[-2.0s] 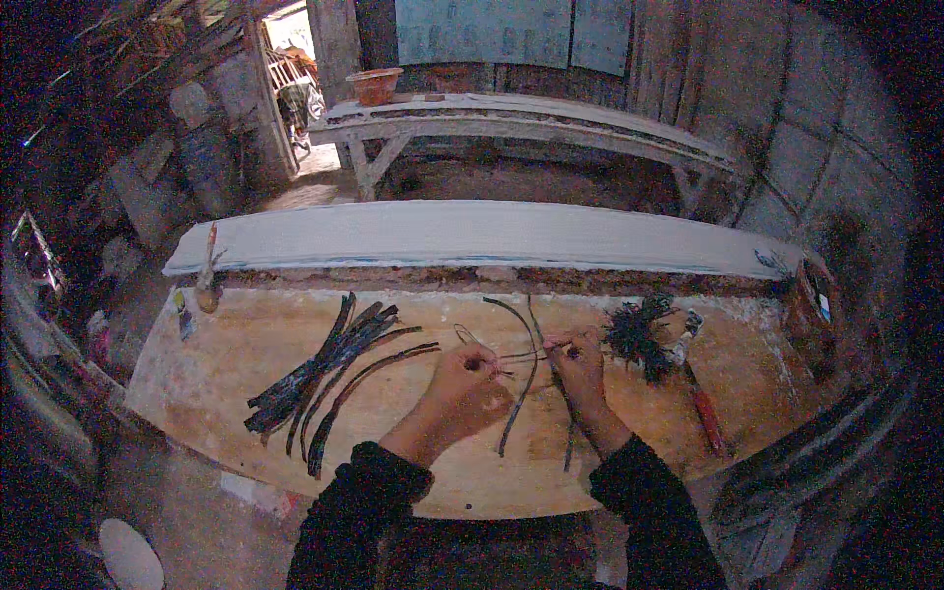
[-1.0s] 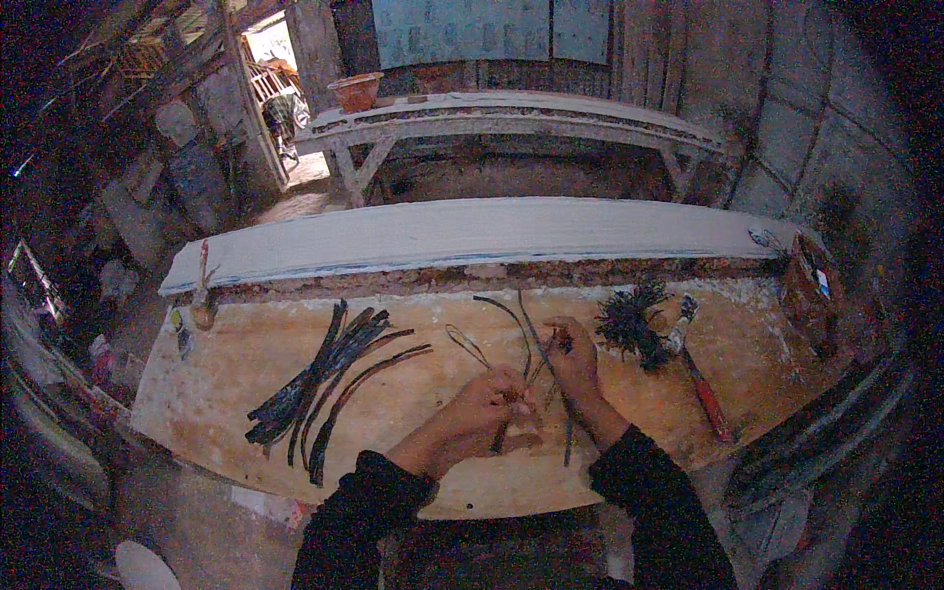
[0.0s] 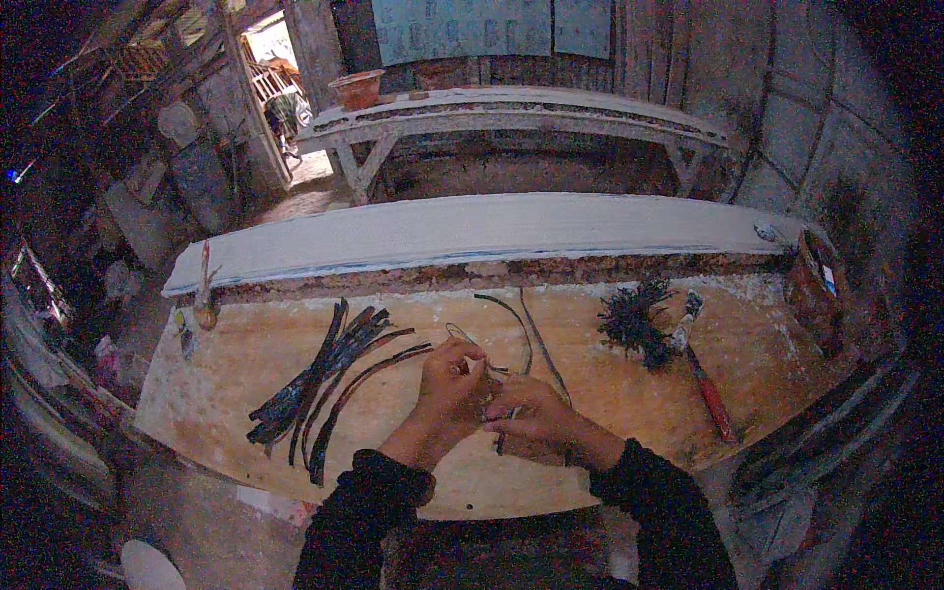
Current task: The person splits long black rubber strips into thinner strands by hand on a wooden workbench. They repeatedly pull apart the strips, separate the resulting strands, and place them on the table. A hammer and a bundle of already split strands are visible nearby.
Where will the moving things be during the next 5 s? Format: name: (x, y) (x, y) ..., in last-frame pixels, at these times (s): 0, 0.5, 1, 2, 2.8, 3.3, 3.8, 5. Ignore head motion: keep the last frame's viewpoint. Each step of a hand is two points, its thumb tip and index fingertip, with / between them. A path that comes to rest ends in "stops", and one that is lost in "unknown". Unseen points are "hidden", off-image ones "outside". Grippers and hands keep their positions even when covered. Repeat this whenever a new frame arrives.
thin black rubber strand loop: (488, 388) (533, 367) (528, 359) (462, 363) (441, 357) stops
long black rubber strip: (529, 360) (529, 360) (529, 360) (529, 360) (521, 336) (483, 346) (471, 343) (491, 322)
left hand: (488, 364)/(483, 361) (534, 410)/(535, 408) (502, 375)/(503, 372) (451, 330)/(448, 328) (513, 388)/(508, 370) (465, 366)/(449, 337) (429, 349)/(410, 318) (477, 353)/(478, 359)
right hand: (493, 424)/(493, 415) (534, 346)/(544, 347) (533, 341)/(543, 343) (503, 390)/(515, 387) (523, 390)/(519, 382) (533, 364)/(534, 357) (541, 358)/(542, 365) (580, 322)/(576, 318)

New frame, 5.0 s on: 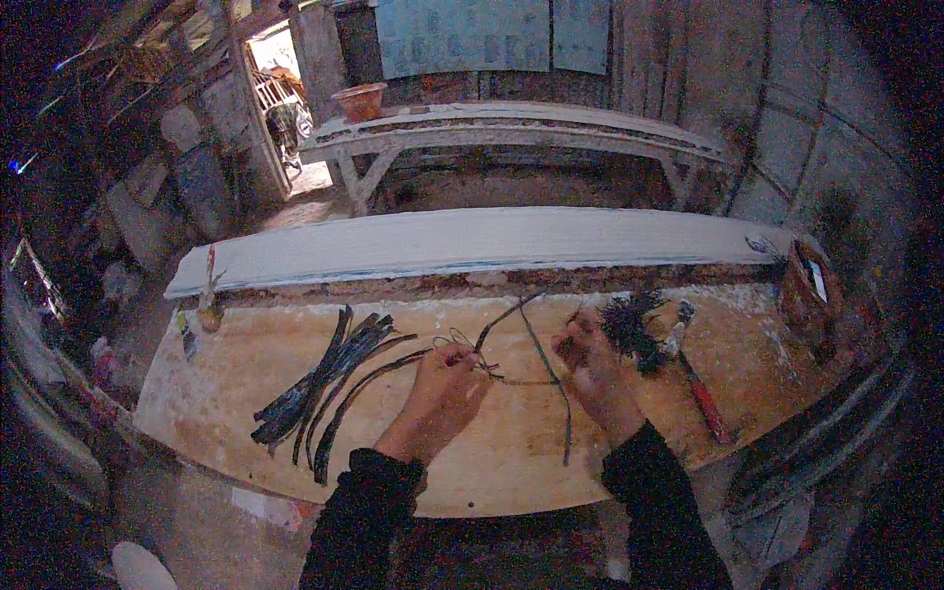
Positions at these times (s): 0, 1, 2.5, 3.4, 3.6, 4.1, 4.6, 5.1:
long black rubber strip: (496, 320) (517, 327) (467, 336) (470, 349) (490, 335) (519, 327) (541, 341) (509, 365)
left hand: (479, 356)/(480, 362) (509, 372)/(514, 371) (503, 364)/(502, 369) (500, 365)/(498, 364) (502, 368)/(496, 365) (508, 366)/(498, 362) (507, 369)/(497, 350) (506, 377)/(501, 357)
right hand: (578, 326)/(574, 323) (513, 374)/(519, 373) (519, 368)/(520, 360) (516, 365)/(514, 369) (517, 362)/(519, 365) (508, 397)/(509, 374) (507, 393)/(509, 372) (512, 373)/(514, 367)

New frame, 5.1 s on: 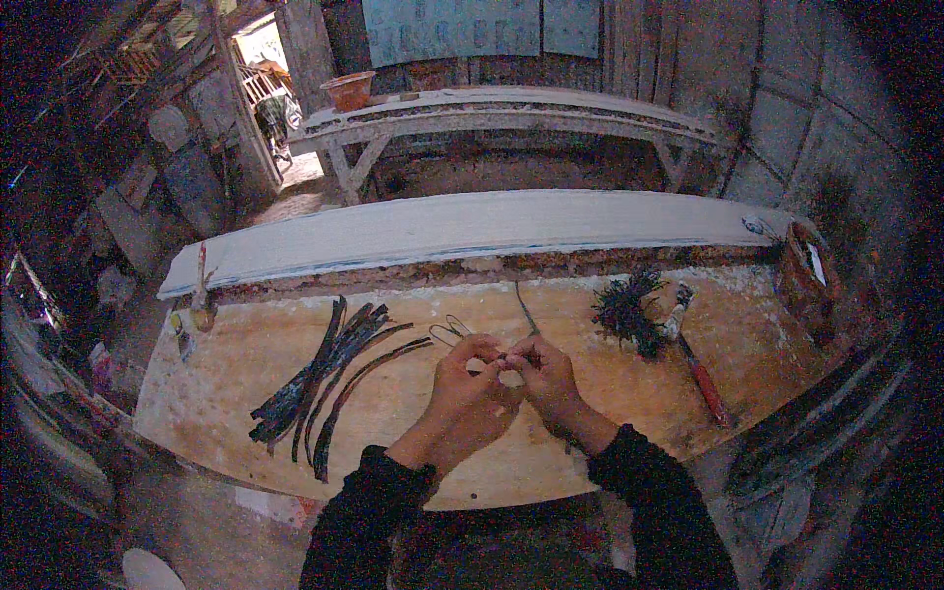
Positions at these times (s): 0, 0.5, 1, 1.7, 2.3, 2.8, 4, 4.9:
long black rubber strip: (503, 355) (512, 363) (508, 361) (508, 356) (507, 372) (507, 375) (514, 382) (511, 373)
left hand: (501, 366)/(495, 346) (506, 373)/(496, 344) (499, 369)/(485, 336) (496, 363)/(491, 353) (501, 368)/(502, 360) (506, 370)/(508, 361) (498, 375)/(506, 375) (509, 372)/(510, 362)

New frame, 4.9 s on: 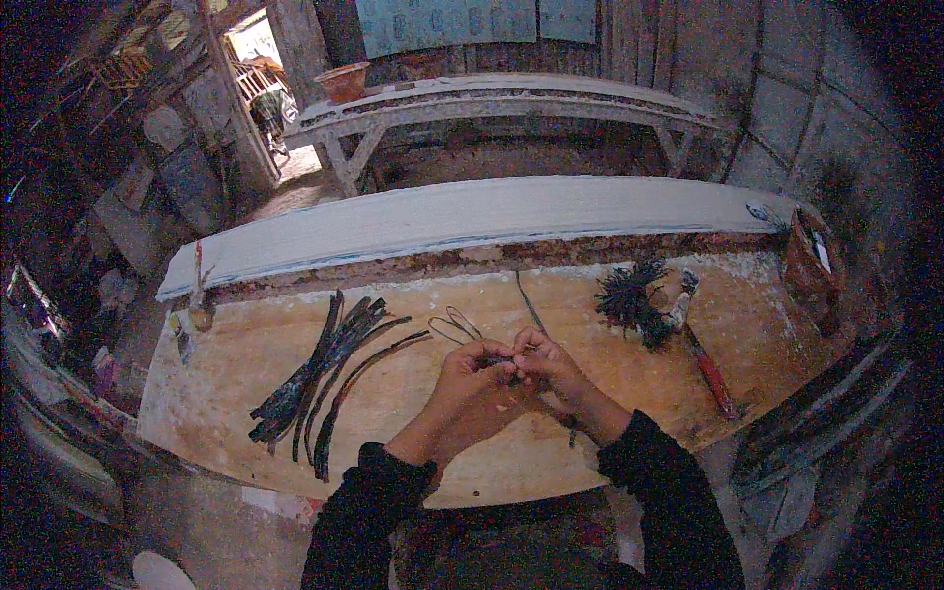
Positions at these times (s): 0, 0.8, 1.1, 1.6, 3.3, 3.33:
long black rubber strip: (513, 367) (511, 368) (503, 368) (499, 372) (508, 340) (504, 342)
left hand: (511, 366)/(512, 356) (459, 338)/(456, 326) (505, 356)/(509, 348) (494, 351)/(494, 349) (481, 347)/(470, 332) (476, 344)/(465, 330)
right hand: (513, 358)/(519, 350) (520, 356)/(535, 349) (510, 357)/(522, 354) (495, 363)/(496, 360) (535, 332)/(529, 322) (534, 333)/(527, 322)

